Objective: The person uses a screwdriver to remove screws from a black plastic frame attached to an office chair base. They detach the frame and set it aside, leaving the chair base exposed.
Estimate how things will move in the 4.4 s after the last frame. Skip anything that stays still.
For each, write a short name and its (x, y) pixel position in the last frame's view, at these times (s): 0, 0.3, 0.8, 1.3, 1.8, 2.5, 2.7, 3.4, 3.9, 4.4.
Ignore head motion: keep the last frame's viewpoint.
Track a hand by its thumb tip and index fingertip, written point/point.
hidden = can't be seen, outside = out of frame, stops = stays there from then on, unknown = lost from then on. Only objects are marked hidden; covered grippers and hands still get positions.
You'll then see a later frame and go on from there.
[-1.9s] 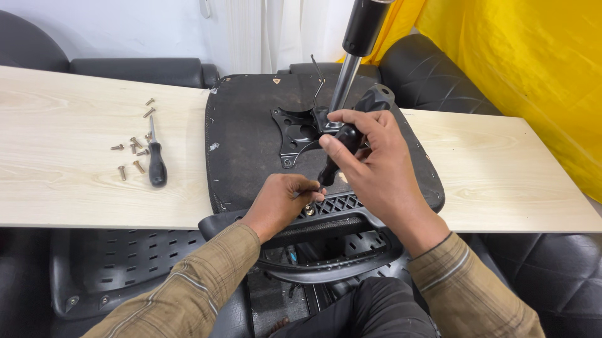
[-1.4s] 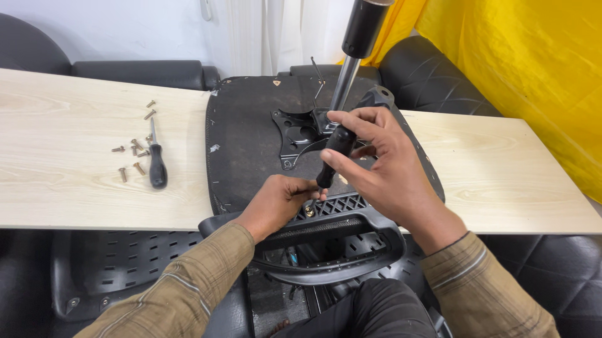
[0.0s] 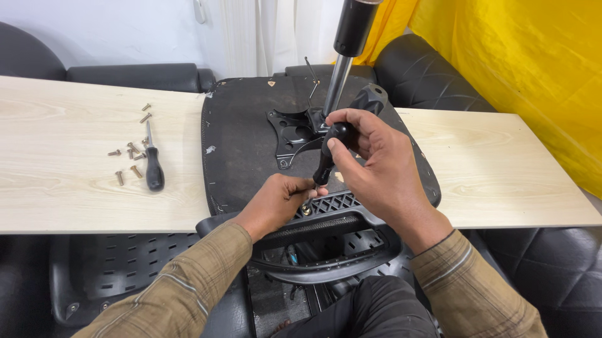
left hand: (316, 193)/(323, 188) (317, 196)/(319, 189) (316, 198)/(320, 193) (315, 198)/(315, 192) (315, 196)/(314, 193) (318, 195)/(318, 188) (317, 193)/(321, 188) (318, 198)/(312, 193) (316, 198)/(319, 192) (318, 196)/(322, 190)
right hand: (334, 144)/(331, 123) (325, 145)/(326, 115) (321, 159)/(320, 127) (325, 156)/(321, 124) (317, 152)/(326, 121) (324, 148)/(329, 115) (324, 152)/(325, 121) (312, 160)/(325, 118) (318, 154)/(325, 119) (320, 150)/(323, 115)

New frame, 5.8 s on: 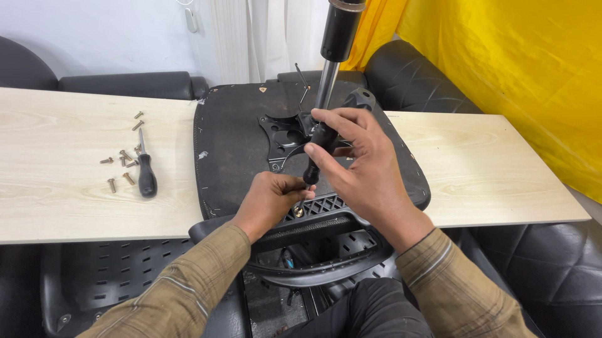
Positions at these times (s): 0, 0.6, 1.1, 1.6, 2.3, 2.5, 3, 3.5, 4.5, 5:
left hand: (312, 193)/(312, 190) (312, 194)/(314, 188) (316, 192)/(317, 187) (312, 194)/(315, 193) (315, 197)/(312, 191) (317, 193)/(321, 184) (311, 193)/(315, 184) (313, 194)/(312, 185) (311, 193)/(311, 189) (310, 211)/(307, 198)
right hand: (310, 149)/(312, 113) (311, 145)/(315, 109) (320, 145)/(315, 108) (319, 149)/(313, 110) (312, 150)/(318, 108) (315, 147)/(311, 111) (312, 146)/(313, 103) (312, 145)/(329, 97) (314, 150)/(322, 102) (316, 159)/(325, 115)

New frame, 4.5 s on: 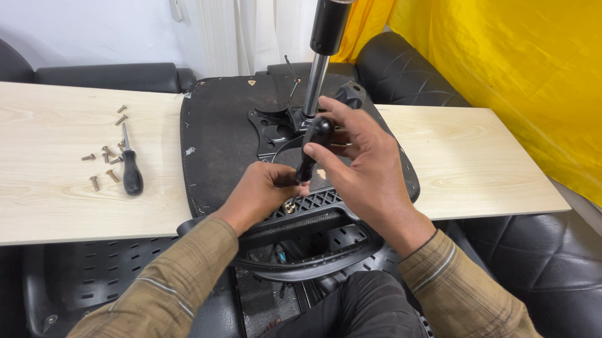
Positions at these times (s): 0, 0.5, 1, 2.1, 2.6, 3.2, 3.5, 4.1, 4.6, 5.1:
black-handled screwdriver: (309, 158) (317, 162) (330, 148) (342, 152) (399, 162) (386, 146) (384, 153) (394, 150) stops
brass screw: (289, 206) (292, 211) hidden (124, 177) stops
left hand: (307, 191)/(308, 187) (307, 209)/(303, 196) (295, 189)/(288, 186) (158, 182)/(153, 169) (336, 212)/(326, 180) (353, 199)/(347, 170) (352, 204)/(351, 174) (353, 204)/(348, 177) (388, 167)/(392, 158) (392, 170)/(392, 158)
right hand: (310, 148)/(318, 99) (312, 157)/(321, 112) (333, 144)/(352, 98) (350, 146)/(375, 110) (402, 156)/(430, 127) (385, 135)/(394, 108) (387, 101)/(389, 133) (405, 95)/(400, 128) (385, 107)/(387, 132) (395, 137)/(429, 152)

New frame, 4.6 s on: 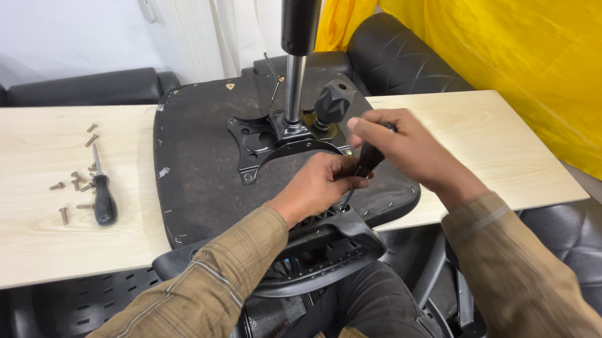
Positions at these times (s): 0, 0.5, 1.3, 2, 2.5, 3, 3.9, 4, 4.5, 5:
black-handled screwdriver: (365, 164) (367, 166) (364, 174) (351, 174) (359, 171) (366, 174) (362, 174) stops
brass screw: (343, 207) (340, 209) (334, 212) stops
left hand: (366, 185)/(370, 173) (370, 189)/(371, 173) (357, 187)/(366, 166) (367, 196)/(352, 176) (363, 191)/(366, 169) (370, 192)/(371, 175) (369, 196)/(360, 176) (367, 192)/(367, 172) (366, 188)/(359, 171) (364, 184)/(367, 154)
right hand: (353, 123)/(359, 150) (371, 153)/(410, 169) (382, 165)/(367, 151) (360, 162)/(369, 144) (365, 158)/(371, 132) (369, 163)/(370, 119) (362, 159)/(369, 125) (363, 158)/(371, 123) (364, 155)/(366, 128) (372, 155)/(376, 124)

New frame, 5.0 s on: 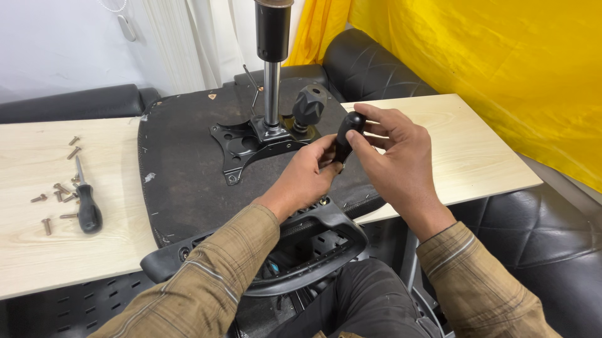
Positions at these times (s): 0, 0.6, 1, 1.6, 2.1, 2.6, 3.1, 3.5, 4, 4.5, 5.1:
left hand: (347, 166)/(349, 139) (349, 167)/(350, 150) (348, 171)/(354, 152) (346, 168)/(347, 152) (350, 172)/(346, 150) (350, 173)/(346, 153) stops

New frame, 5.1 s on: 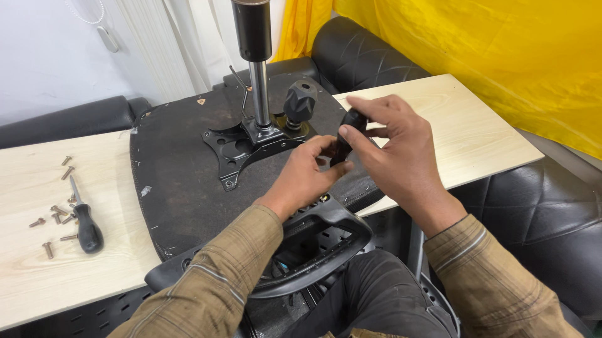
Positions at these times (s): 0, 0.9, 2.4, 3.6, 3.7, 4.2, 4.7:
left hand: (350, 169)/(345, 152) (352, 168)/(343, 151) (346, 164)/(352, 145) (353, 170)/(348, 151) (351, 165)/(352, 145) (345, 164)/(347, 145) (338, 162)/(346, 146)

